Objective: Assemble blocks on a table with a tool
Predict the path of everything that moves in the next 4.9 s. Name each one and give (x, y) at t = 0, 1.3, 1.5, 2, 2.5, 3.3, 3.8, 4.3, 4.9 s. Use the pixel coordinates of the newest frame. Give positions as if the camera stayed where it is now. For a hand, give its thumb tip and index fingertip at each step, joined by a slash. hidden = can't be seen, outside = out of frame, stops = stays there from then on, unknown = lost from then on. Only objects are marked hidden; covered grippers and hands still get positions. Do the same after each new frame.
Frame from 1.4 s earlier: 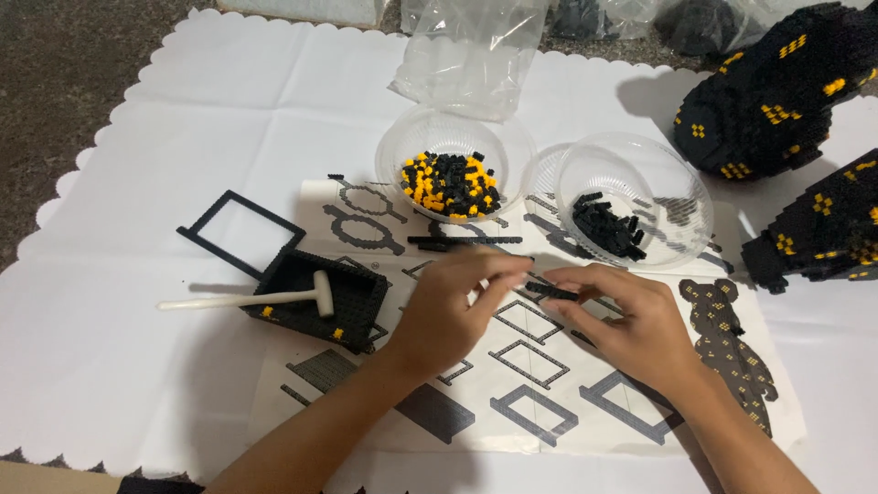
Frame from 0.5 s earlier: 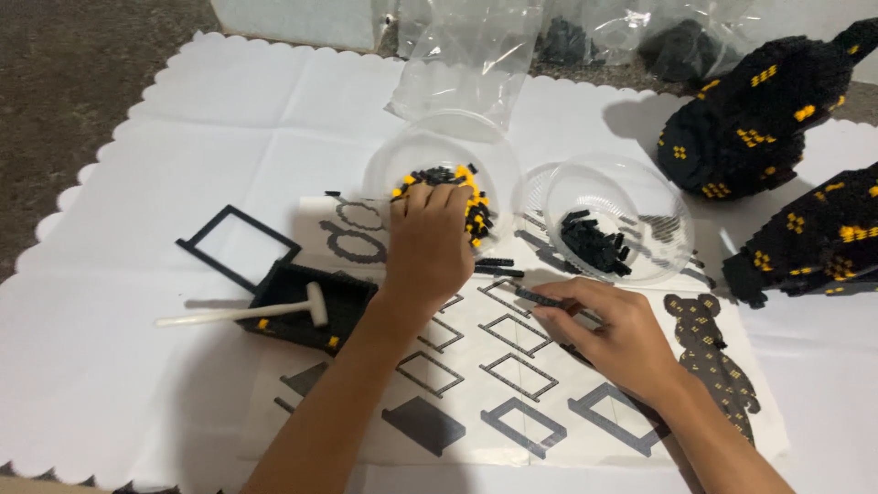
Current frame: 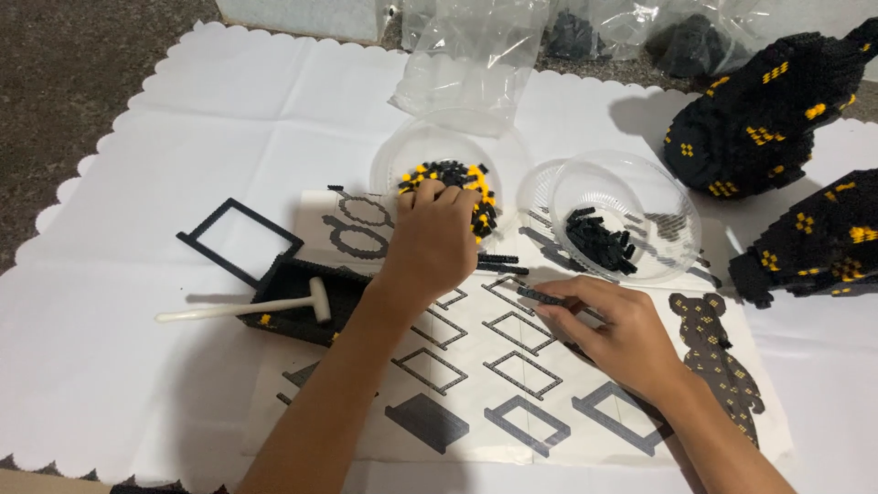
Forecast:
clear bowl of yellow and black blocks: (447, 182) (472, 188) stops
left hand: (454, 230)/(475, 204) (493, 213)/(499, 209) (493, 213)/(492, 214) (492, 210)/(493, 226) (488, 190)/(482, 207) (477, 201)/(482, 202) (478, 214)/(474, 222) (497, 297)/(498, 299) (494, 296)/(488, 302)

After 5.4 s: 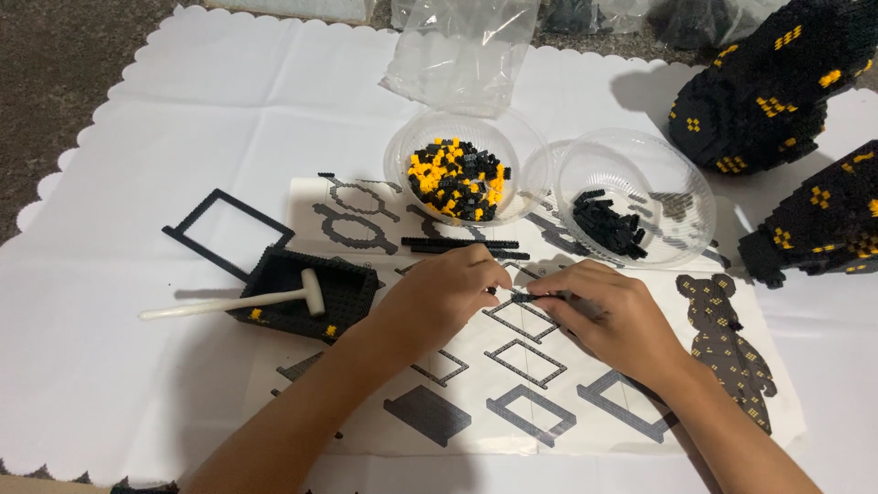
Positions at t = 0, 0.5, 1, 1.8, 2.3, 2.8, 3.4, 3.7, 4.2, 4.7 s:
short black block strip: (538, 295) (545, 284) (554, 274) (567, 258) (566, 261) (558, 268) (561, 269) stops
tiny black block: (491, 290) (524, 281) (518, 267) (510, 243) (520, 255) (527, 264) hidden hidden hidden hidden
left hand: (496, 297)/(498, 286) (517, 281)/(521, 268) (512, 272)/(522, 255) (494, 239)/(504, 219) (511, 251)/(521, 239) (521, 265)/(526, 248) (521, 267)/(528, 251) (522, 269)/(527, 251) (522, 271)/(528, 255) (525, 274)/(528, 263)
right hand: (541, 302)/(526, 290) (546, 299)/(541, 270) (553, 295)/(549, 254) (576, 271)/(567, 248) (574, 271)/(566, 250) (567, 280)/(562, 256) (568, 285)/(565, 262) (565, 284)/(564, 262) stops

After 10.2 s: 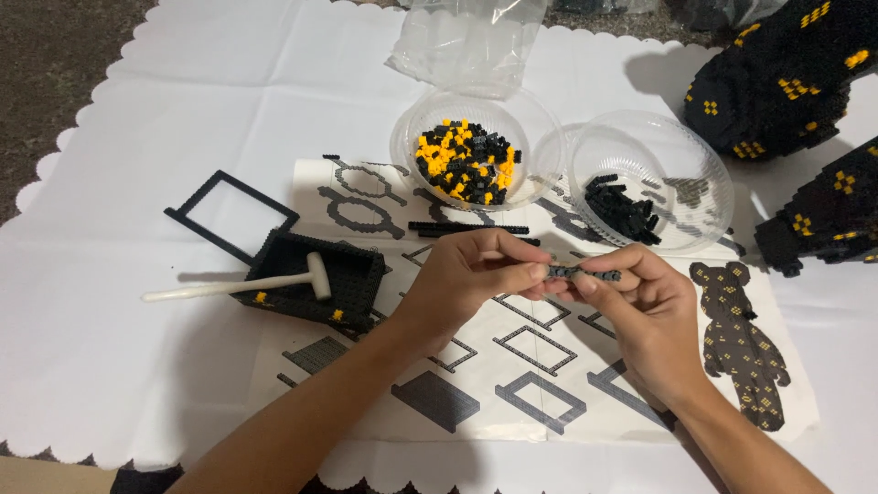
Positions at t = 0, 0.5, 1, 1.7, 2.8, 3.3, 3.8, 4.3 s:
short black block strip: (583, 273) (582, 254) (583, 254) (598, 247) (601, 251) (527, 310) (516, 310) (514, 312)
clear bowl of yellow and black blocks: (475, 148) (475, 148) (475, 148) (475, 148) (475, 148) (462, 148) (454, 155) (461, 156)
left hand: (541, 272)/(547, 258) (489, 248)/(511, 195) (390, 187)/(410, 152) (404, 153)/(369, 64) (438, 187)/(436, 132) (471, 235)/(449, 220) (459, 218)/(480, 180) (444, 211)/(478, 190)
right hand: (573, 283)/(577, 266) (583, 263)/(586, 248) (583, 263)/(586, 248) (605, 256)/(604, 246) (609, 257)/(606, 250) (526, 313)/(523, 312) (510, 310)/(502, 304) (511, 324)/(500, 306)

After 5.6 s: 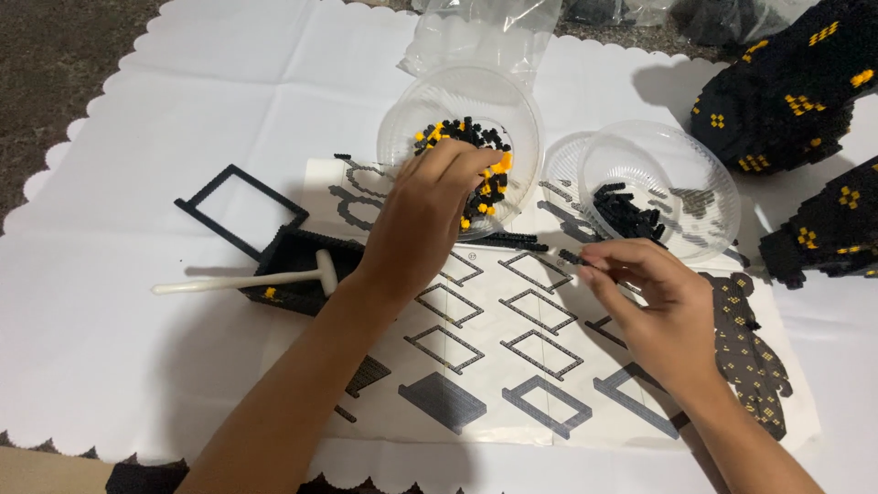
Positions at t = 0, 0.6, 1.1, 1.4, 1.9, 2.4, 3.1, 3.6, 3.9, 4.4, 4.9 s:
short black block strip: (583, 263) (583, 266) (568, 284) (553, 306) (572, 288) (577, 287) (585, 290) stops
left hand: (471, 181)/(502, 155) (519, 217)/(515, 212) (522, 230)/(534, 225) (521, 278)/(530, 276) (533, 284)/(542, 271) (546, 280)/(555, 267) (550, 284)/(559, 275) (551, 287)/(557, 277) (553, 290)/(557, 276) (551, 288)/(557, 278) (551, 291)/(550, 280)
right hand: (583, 271)/(585, 249) (579, 278)/(573, 246) (555, 302)/(548, 270) (549, 316)/(535, 288) (563, 301)/(565, 266) (571, 306)/(581, 262) (573, 304)/(585, 265) (570, 302)/(583, 267) (574, 302)/(586, 264) (575, 301)/(588, 267) (567, 303)/(580, 272)

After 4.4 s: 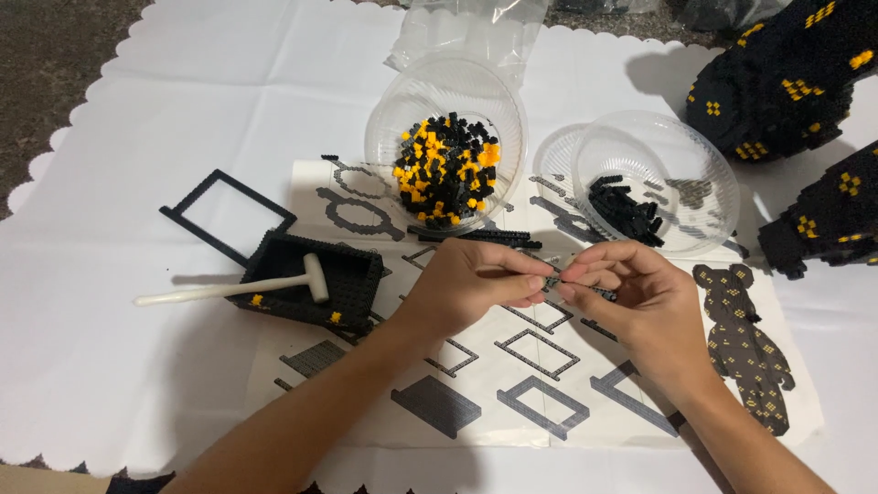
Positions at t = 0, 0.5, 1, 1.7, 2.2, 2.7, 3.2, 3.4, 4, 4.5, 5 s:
left hand: (539, 285)/(546, 275) (540, 288)/(540, 277) (539, 285)/(547, 276) (543, 284)/(540, 271) (548, 288)/(550, 279) (547, 288)/(552, 278) (546, 279)/(552, 270) (547, 280)/(553, 270) (547, 282)/(550, 273) (546, 284)/(548, 274) (522, 267)/(532, 250)
right hand: (565, 297)/(577, 263) (558, 300)/(569, 268) (561, 295)/(573, 266) (556, 300)/(573, 268) (565, 301)/(577, 264) (566, 302)/(582, 258) (570, 294)/(586, 252) (570, 298)/(586, 255) (567, 296)/(581, 251) (566, 299)/(582, 251) (548, 292)/(564, 259)

